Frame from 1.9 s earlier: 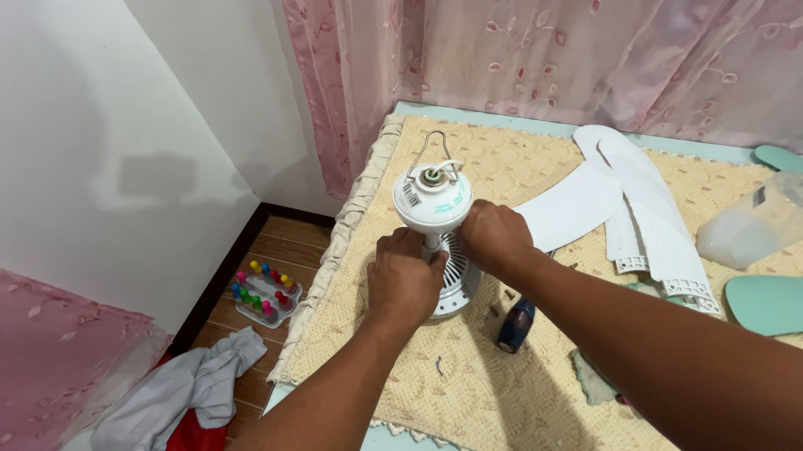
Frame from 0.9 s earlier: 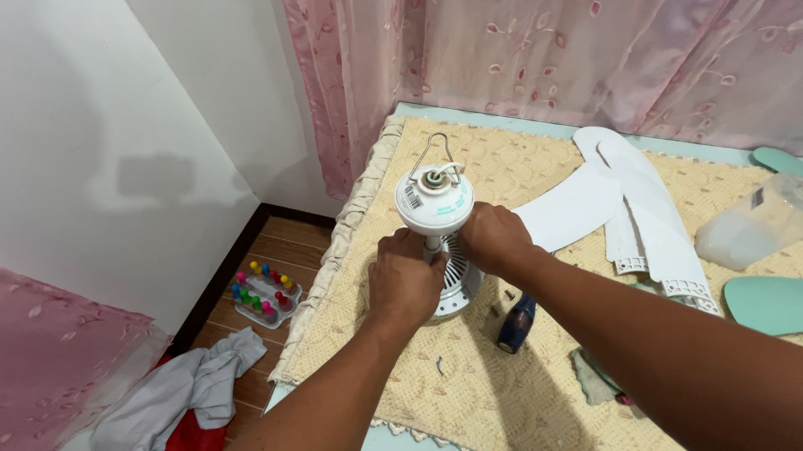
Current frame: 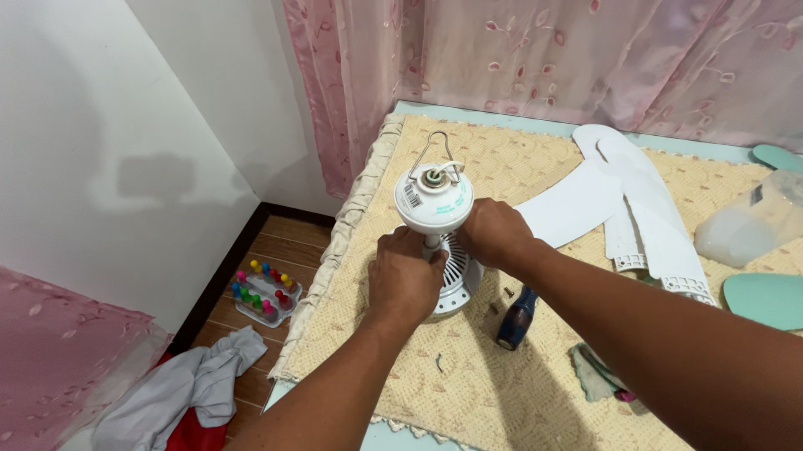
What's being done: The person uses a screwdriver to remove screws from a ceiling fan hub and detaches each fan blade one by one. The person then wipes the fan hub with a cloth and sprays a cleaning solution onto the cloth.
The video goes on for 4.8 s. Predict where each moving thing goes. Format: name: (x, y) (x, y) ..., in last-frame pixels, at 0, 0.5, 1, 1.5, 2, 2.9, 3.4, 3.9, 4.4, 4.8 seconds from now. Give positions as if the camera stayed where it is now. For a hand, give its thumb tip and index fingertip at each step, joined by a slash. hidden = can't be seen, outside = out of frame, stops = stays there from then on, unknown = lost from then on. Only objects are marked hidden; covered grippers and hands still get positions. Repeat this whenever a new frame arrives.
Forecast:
white fan blade: (568, 207) (568, 207) (568, 207) (565, 224) (571, 221) (686, 220) (702, 219) stops
green and white striped cloth: (597, 371) (597, 371) (597, 371) (597, 371) (597, 371) (597, 371) (597, 371) (766, 375) (767, 431) outside
blue-handled screwdriver: (518, 316) (518, 316) (518, 316) (518, 316) (518, 316) (540, 290) (535, 295) (541, 296) (549, 303) (550, 312)
left hand: (445, 258)/(428, 237) (445, 258)/(428, 235) (444, 255)/(422, 234) (449, 278)/(417, 240) (496, 314)/(476, 291) (539, 332)/(528, 295) (517, 323)/(523, 289) (521, 326)/(521, 294) (547, 318)/(527, 292) (539, 229)/(589, 245)
right hand: (463, 229)/(469, 229) (465, 236)/(475, 230) (542, 262)/(552, 265) (515, 252)/(511, 268) (537, 241)/(527, 249) (691, 254)/(675, 248) (621, 276)/(632, 256) (585, 329)/(595, 297) (618, 281)/(611, 285) (561, 242)/(547, 218)

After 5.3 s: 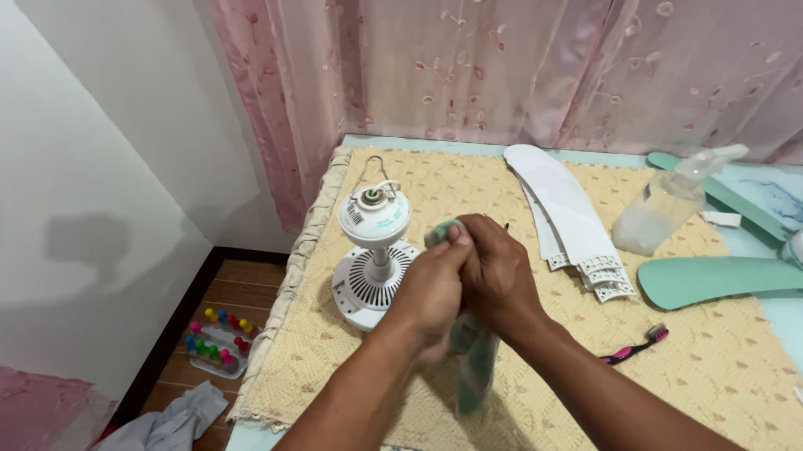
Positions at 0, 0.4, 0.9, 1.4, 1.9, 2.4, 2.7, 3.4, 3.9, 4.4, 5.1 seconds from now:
green and white striped cloth: (470, 338) (424, 294) (379, 302) (381, 310) (399, 276) (524, 233) (556, 286) (621, 252) (651, 260) (628, 272) (586, 214)
translucent spray bottle: (660, 209) (660, 209) (660, 209) (660, 209) (660, 209) (660, 209) (660, 209) (660, 209) (680, 207) (755, 149) (687, 212)
left hand: (459, 231)/(485, 242) (379, 211)/(370, 202) (353, 169)/(369, 175) (352, 171)/(372, 176) (354, 176)/(338, 165) (509, 192)/(486, 161) (505, 175)/(522, 182) (511, 187)/(546, 194) (524, 199)/(534, 207) (475, 207)/(496, 209) (458, 139)/(488, 138)
right hand: (453, 226)/(450, 230) (447, 195)/(439, 201) (386, 207)/(398, 173) (387, 221)/(378, 179) (448, 181)/(429, 185) (550, 159)/(512, 156) (568, 196)/(553, 193) (624, 176)/(690, 163) (656, 174)/(687, 161) (721, 99)/(710, 74) (602, 156)/(588, 135)

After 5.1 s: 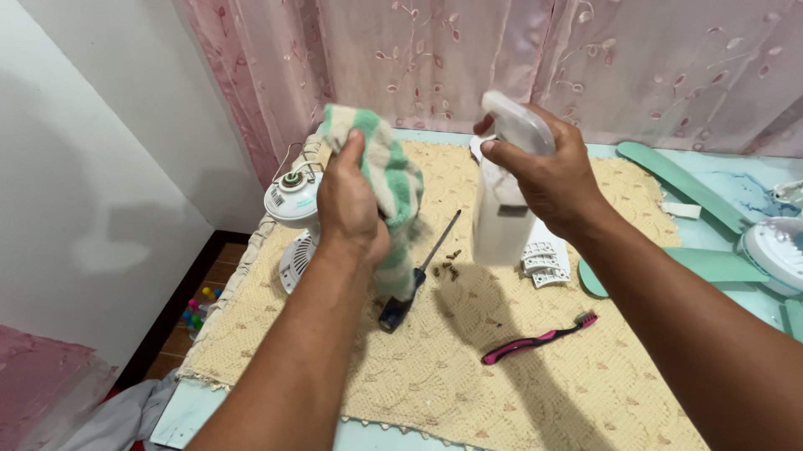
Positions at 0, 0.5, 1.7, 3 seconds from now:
green and white striped cloth: (389, 200) (408, 254) (404, 248) (308, 278)
translucent spray bottle: (506, 200) (485, 279) (482, 254) (500, 246)
left hand: (356, 133)/(392, 132) (371, 172)/(410, 172) (383, 171)/(402, 177) (287, 201)/(299, 207)
right hand: (485, 149)/(480, 129) (437, 228)/(436, 208) (465, 226)/(475, 200) (328, 178)/(332, 185)

